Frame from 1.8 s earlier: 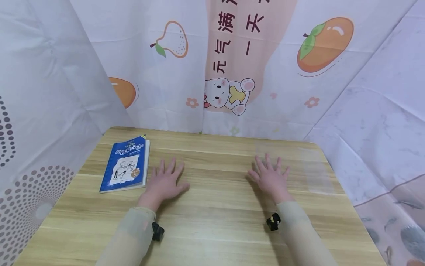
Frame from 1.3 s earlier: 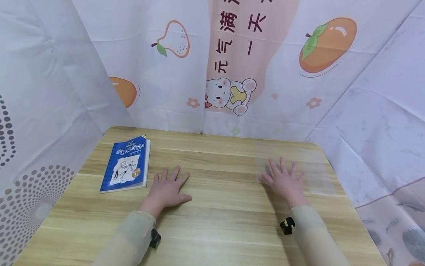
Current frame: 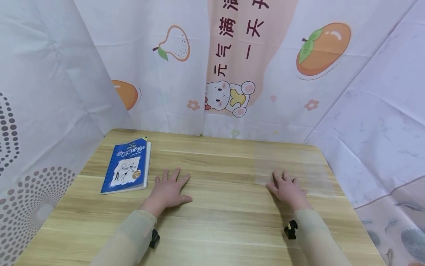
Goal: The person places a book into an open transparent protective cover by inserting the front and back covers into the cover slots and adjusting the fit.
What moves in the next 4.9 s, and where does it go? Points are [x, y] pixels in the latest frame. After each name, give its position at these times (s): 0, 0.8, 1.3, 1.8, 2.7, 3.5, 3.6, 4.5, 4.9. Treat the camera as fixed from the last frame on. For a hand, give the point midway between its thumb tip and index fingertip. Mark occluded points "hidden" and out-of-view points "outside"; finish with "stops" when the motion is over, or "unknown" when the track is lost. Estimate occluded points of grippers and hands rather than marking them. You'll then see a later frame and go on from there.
right hand: [275, 179] [273, 181] [272, 182] [270, 183] [269, 184] stops

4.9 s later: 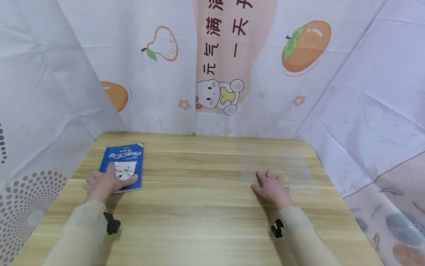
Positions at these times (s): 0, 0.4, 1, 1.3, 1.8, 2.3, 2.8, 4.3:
blue paperback book: [122, 168] [122, 167] [122, 167] [123, 166] [125, 163] [127, 160] [132, 157] [147, 157]
transparent plastic book cover: [278, 168] [278, 168] [278, 168] [278, 168] [278, 168] [278, 168] [276, 169] [265, 170]
left hand: [123, 172] [123, 172] [115, 169] [110, 167] [109, 170] [111, 165] [120, 157] [136, 156]

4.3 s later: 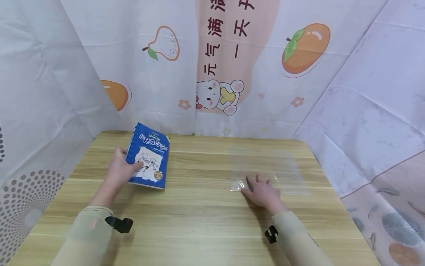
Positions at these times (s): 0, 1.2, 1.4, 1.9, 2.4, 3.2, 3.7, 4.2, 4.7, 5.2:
blue paperback book: [147, 157] [156, 155] [157, 155] [160, 155] [162, 155] [165, 155] [167, 155] [169, 155] stops
transparent plastic book cover: [266, 170] [256, 169] [255, 170] [250, 168] [244, 169] [237, 170] [235, 172] [232, 175] [229, 176] [223, 176]
left hand: [136, 156] [145, 154] [147, 154] [149, 154] [151, 154] [154, 154] [156, 154] stops
right hand: [249, 183] [241, 182] [239, 182] [236, 183] [231, 184] [223, 187] [219, 188] [216, 190] [214, 193] [208, 193]

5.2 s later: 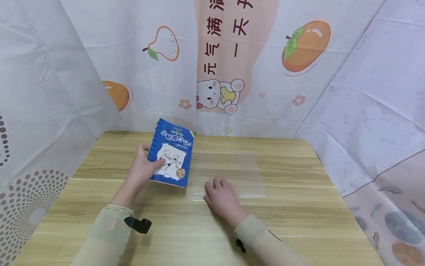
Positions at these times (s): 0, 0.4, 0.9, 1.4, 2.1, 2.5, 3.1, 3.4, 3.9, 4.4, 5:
blue paperback book: [171, 154] [172, 153] [173, 153] [173, 153] [173, 151] [176, 151] [181, 151] [184, 151] [189, 152] [194, 155] [203, 158]
transparent plastic book cover: [224, 175] [221, 175] [217, 176] [215, 177] stops
left hand: [160, 153] [161, 152] [161, 152] [162, 152] [162, 151] [165, 152] [170, 152] [172, 152] [178, 154] [184, 155] [194, 158]
right hand: [209, 192] [205, 192] [203, 191] [206, 190] [222, 182] [234, 178] [250, 176] [255, 177] [258, 178] stops

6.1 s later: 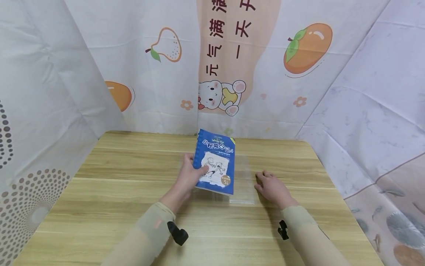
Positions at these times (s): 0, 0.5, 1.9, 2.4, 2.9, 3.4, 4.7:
blue paperback book: [214, 163] [217, 165] [224, 168] [227, 168] [228, 171] [227, 172] [225, 175]
left hand: [206, 162] [209, 164] [217, 168] [220, 170] [221, 172] [221, 173] [215, 179]

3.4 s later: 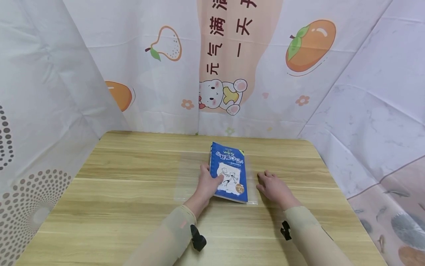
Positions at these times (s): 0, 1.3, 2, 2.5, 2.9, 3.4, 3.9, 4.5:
left hand: [222, 173] [217, 179] [212, 177] [207, 181] [204, 189] [200, 191] stops

